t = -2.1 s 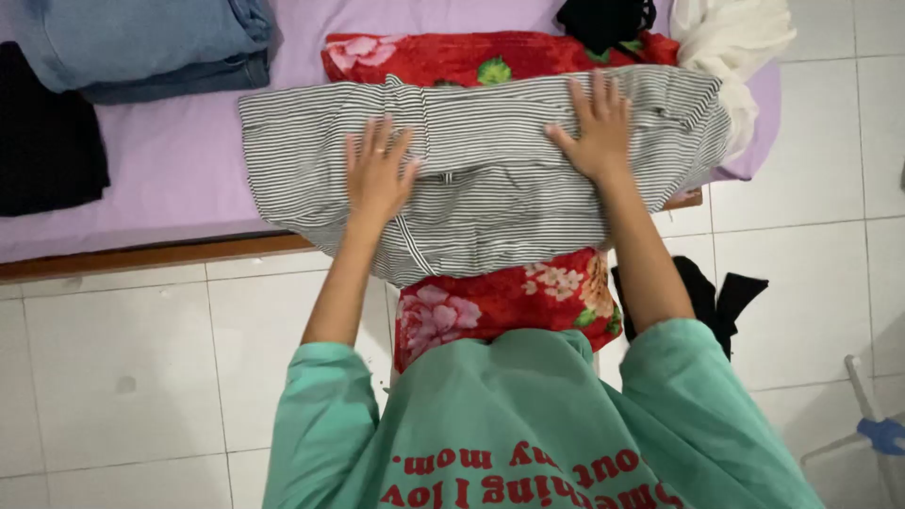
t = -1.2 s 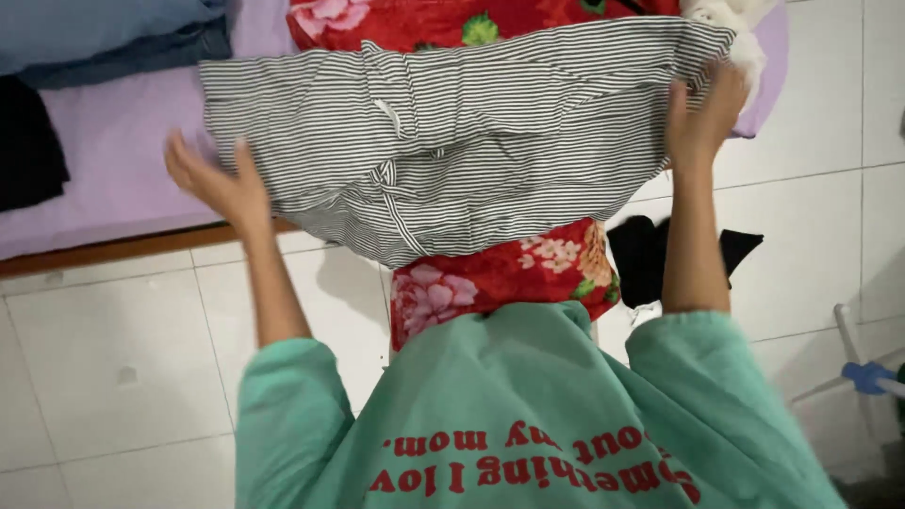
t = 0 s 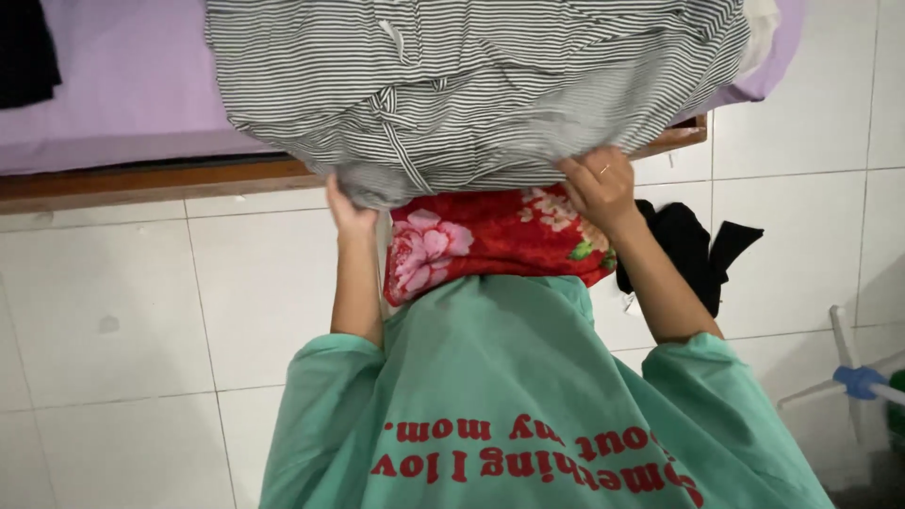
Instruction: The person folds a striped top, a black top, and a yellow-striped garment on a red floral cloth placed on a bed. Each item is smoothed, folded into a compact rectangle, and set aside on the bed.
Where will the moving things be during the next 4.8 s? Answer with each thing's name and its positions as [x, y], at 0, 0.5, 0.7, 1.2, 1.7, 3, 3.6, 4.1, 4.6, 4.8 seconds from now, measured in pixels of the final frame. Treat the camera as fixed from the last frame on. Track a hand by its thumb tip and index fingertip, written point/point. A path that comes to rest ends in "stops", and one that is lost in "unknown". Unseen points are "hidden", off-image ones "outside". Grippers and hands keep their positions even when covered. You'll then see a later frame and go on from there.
black-and-white striped top: [460, 85] [462, 93] [460, 78] [476, 49] [479, 53] [489, 52] [474, 66] [478, 59] stops
left hand: [333, 162]/[346, 155] [248, 219]/[202, 217] [222, 210]/[172, 208] [283, 56]/[238, 40] [491, 84]/[485, 48] [562, 44]/[549, 32] [569, 52]/[558, 18] outside outside outside
right hand: [559, 172]/[558, 163] [524, 211]/[521, 181] [538, 176]/[536, 160] [514, 75]/[537, 28] [665, 41]/[686, 19] [658, 140]/[687, 102] [624, 40]/[648, 3] [628, 29]/outside stops

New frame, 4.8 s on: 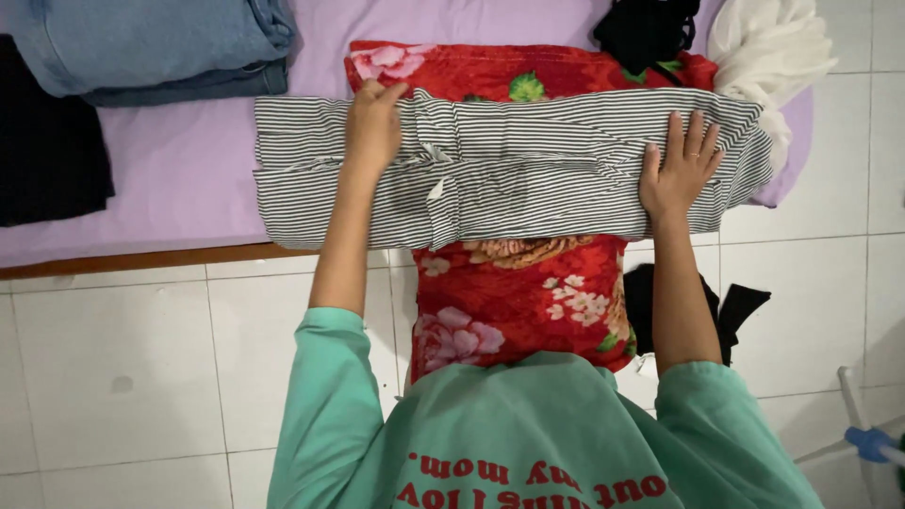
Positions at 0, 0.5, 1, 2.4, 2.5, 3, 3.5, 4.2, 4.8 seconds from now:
black-and-white striped top: [505, 165] [512, 168] [517, 175] [521, 173] [520, 169] [509, 172] [520, 177] [511, 174] [507, 174]
left hand: [390, 109]/[407, 82] [427, 108]/[400, 103] [509, 183]/[505, 156] [337, 97]/[336, 85] [316, 120]/[311, 100] [357, 112]/[341, 93] [456, 204]/[450, 167] [419, 190]/[404, 166] [431, 248]/[421, 246]
right hand: [652, 143]/[676, 110] [651, 146]/[674, 113] [650, 147]/[678, 119] [594, 94]/[605, 76] [548, 110]/[561, 92] [727, 129]/[750, 120] [504, 180]/[513, 146] [506, 173]/[515, 145] [502, 172]/[497, 155]

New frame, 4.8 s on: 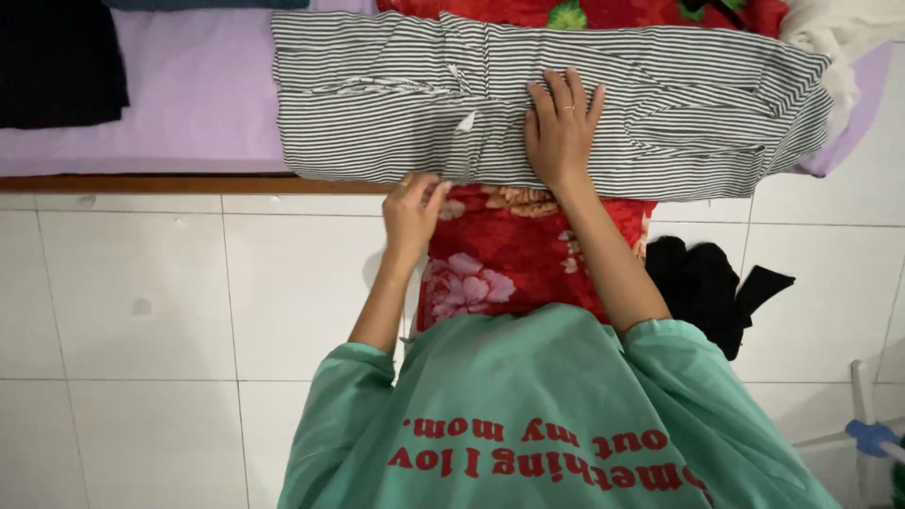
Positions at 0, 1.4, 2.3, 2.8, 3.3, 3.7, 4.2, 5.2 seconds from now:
black-and-white striped top: [537, 109] [547, 110] [587, 109] [667, 123] [668, 126] [662, 118] [541, 99] [535, 100]
left hand: [449, 184]/[438, 182] [333, 137]/[348, 120] [471, 134]/[452, 102] [623, 141]/[610, 83] [597, 117]/[562, 83] [622, 88]/[569, 38] [431, 102]/[387, 71] [583, 80]/[576, 66]
right hand: [532, 107]/[529, 87] [461, 113]/[477, 70] [692, 73]/[619, 28] [732, 144]/[742, 131] [751, 137]/[780, 134] [763, 118]/[765, 123] [640, 89]/[674, 64] [638, 65]/[668, 56]

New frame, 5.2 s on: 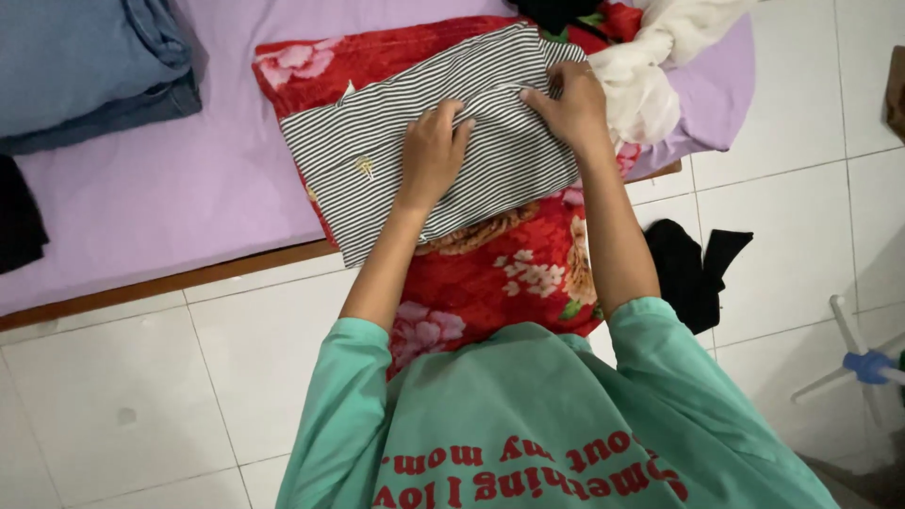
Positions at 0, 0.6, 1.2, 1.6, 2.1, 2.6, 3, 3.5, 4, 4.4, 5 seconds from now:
black-and-white striped top: [438, 144] [433, 145] [453, 145] [435, 147] [443, 140] [436, 142] [407, 130] [426, 156] [433, 156] [564, 124] [550, 144]
left hand: [471, 120]/[463, 108] [471, 121]/[457, 125] [331, 107]/[294, 88] [314, 141]/[276, 126] [346, 214]/[333, 177] [305, 179]/[337, 159] [269, 170]/[242, 142] [330, 198]/[288, 183] [443, 191]/[436, 134] [415, 205]/[396, 171] [403, 200]/[398, 192]
right hand: [524, 91]/[550, 76] [538, 78]/[545, 73] [491, 63]/[502, 46] [486, 52]/[503, 21] [316, 221]/[348, 187] [362, 158]/[338, 118] [512, 96]/[489, 61] [555, 130]/[563, 120] [420, 163]/[426, 159] [798, 117]/[827, 123] [604, 213]/[631, 166]

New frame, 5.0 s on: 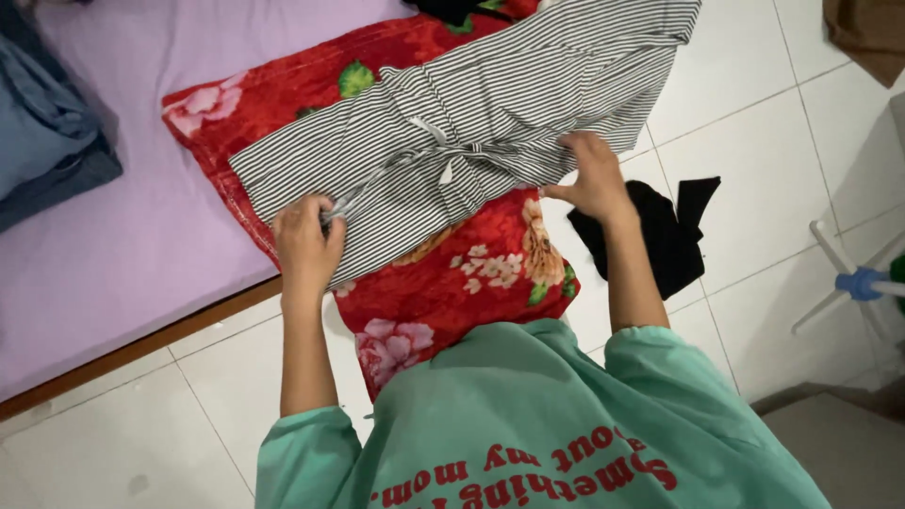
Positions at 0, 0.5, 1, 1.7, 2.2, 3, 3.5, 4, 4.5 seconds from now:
black-and-white striped top: [474, 134] [470, 136] [463, 128] [453, 148] [458, 143] [460, 144] [488, 176] [428, 291] [412, 160]
white garment: [525, 40] [525, 40] outside [278, 81] outside hidden hidden hidden hidden
left hand: [339, 219]/[331, 212] [348, 232]/[308, 183] [349, 233]/[332, 221] [297, 197]/[288, 196] [315, 236]/[309, 200] [309, 239]/[274, 197] [387, 176]/[398, 138] [20, 398]/[13, 393] [326, 189]/[286, 159]
right hand: [545, 192]/[560, 141] [596, 106]/[577, 66] [597, 7]/outside [282, 89]/[253, 104] [449, 57]/[434, 27] [549, 113]/[539, 81] [670, 87]/[669, 69] [712, 164]/[729, 107] unknown

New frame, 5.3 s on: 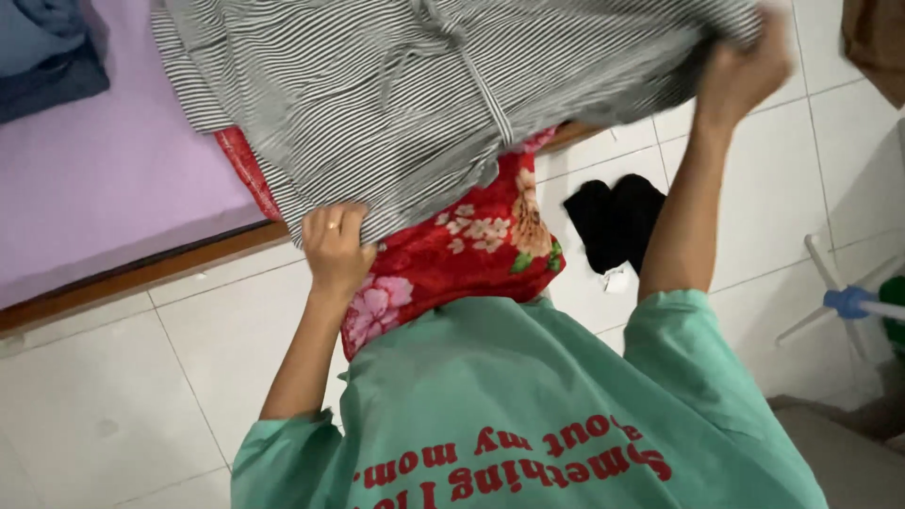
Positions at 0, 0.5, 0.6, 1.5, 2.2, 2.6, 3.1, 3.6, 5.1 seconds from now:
black-and-white striped top: [438, 92] [425, 115] [422, 115] [422, 85] [405, 53] [421, 54] [409, 48] [410, 46] [438, 75]
left hand: [353, 241]/[360, 212] [344, 266]/[344, 246] [347, 274]/[348, 253] [251, 146]/[189, 116] [190, 43]/outside outside outside outside [379, 46]/outside
right hand: [728, 42]/[734, 35] [521, 187]/[523, 156] [509, 182]/[508, 156] [526, 73]/[534, 38] outside outside outside outside outside

